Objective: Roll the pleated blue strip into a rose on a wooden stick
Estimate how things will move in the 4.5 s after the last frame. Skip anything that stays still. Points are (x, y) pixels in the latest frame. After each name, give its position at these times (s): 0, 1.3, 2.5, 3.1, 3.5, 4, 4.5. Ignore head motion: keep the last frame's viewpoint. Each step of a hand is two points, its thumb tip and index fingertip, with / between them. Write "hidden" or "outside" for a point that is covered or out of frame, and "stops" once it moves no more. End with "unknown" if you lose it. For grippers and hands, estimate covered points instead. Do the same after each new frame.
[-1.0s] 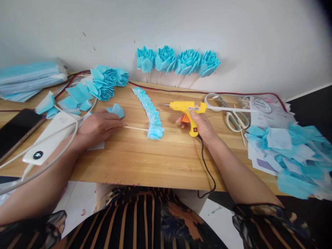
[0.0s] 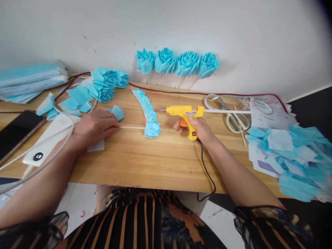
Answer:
yellow hot glue gun: (187, 114) (184, 117) (175, 128) (175, 128) (178, 128) (181, 127) (180, 124)
pleated blue strip on a wooden stick: (151, 119) (150, 135) (149, 132) stops
left hand: (119, 124)/(117, 129) (119, 132)/(116, 139) stops
right hand: (186, 114)/(177, 125) (182, 120)/(175, 128) (172, 135)/(175, 144) (172, 136)/(176, 144) (174, 135)/(179, 143) (177, 134)/(176, 140) (176, 130)/(173, 137)

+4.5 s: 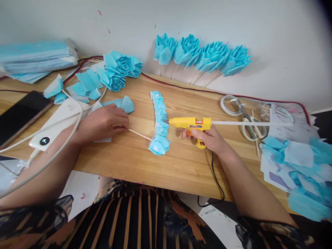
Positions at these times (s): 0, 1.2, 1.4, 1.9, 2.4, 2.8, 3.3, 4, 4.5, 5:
yellow hot glue gun: (194, 124) (189, 127) (189, 127) (189, 128) (191, 127) (190, 128) (198, 122) (197, 119) stops
right hand: (190, 130)/(183, 137) (184, 135)/(186, 142) (184, 135)/(186, 142) (183, 134)/(186, 142) (186, 133)/(190, 142) (185, 135)/(188, 141) (195, 126)/(187, 132) (195, 121)/(187, 129) (195, 121)/(185, 127) (191, 121)/(185, 127)

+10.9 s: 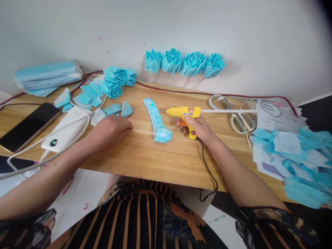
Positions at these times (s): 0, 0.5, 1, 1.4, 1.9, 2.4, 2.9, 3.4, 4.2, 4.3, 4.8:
pale blue-white fabric square: hidden (104, 143) (105, 124) (106, 121) (107, 117) stops
left hand: (130, 128)/(128, 132) (106, 135)/(112, 129) (98, 118)/(101, 113) (126, 118)/(132, 115) (128, 133)/(133, 128) (126, 139)/(125, 142) (124, 141)/(124, 144) (122, 145)/(123, 146) stops
right hand: (183, 115)/(177, 123) (183, 115)/(178, 122) (183, 115)/(177, 123) (183, 116)/(178, 123) (183, 115)/(177, 124) (185, 113)/(179, 122) (192, 107)/(178, 113) (188, 109)/(174, 117) (188, 110)/(174, 117) (192, 108)/(177, 115) (191, 108)/(181, 122)

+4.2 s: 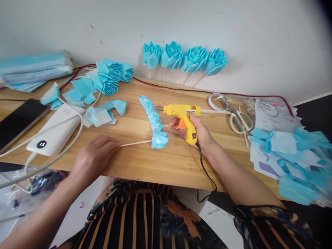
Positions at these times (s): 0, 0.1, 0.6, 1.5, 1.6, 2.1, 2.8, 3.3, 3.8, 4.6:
yellow hot glue gun: (185, 115) (188, 113) (189, 112) (188, 112) (189, 112) (187, 118) (181, 122) (180, 123) (180, 123) (188, 119)
right hand: (189, 110)/(173, 116) (193, 107)/(177, 115) (192, 107)/(180, 122) (192, 108)/(179, 121) (192, 108)/(179, 120) (186, 119)/(178, 129) (178, 126)/(177, 137) (176, 127)/(178, 137) (176, 127)/(180, 138) (184, 122)/(180, 129)

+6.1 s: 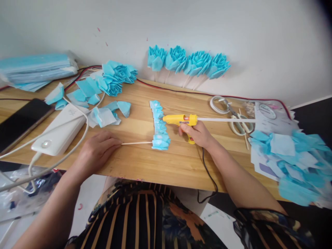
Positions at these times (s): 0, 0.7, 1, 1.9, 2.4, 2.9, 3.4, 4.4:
right hand: (179, 124)/(181, 136) (177, 125)/(178, 135) (176, 126)/(176, 134) (175, 126)/(174, 133) (175, 126)/(175, 133) (174, 125)/(172, 132) (178, 122)/(174, 131) (182, 121)/(176, 131)

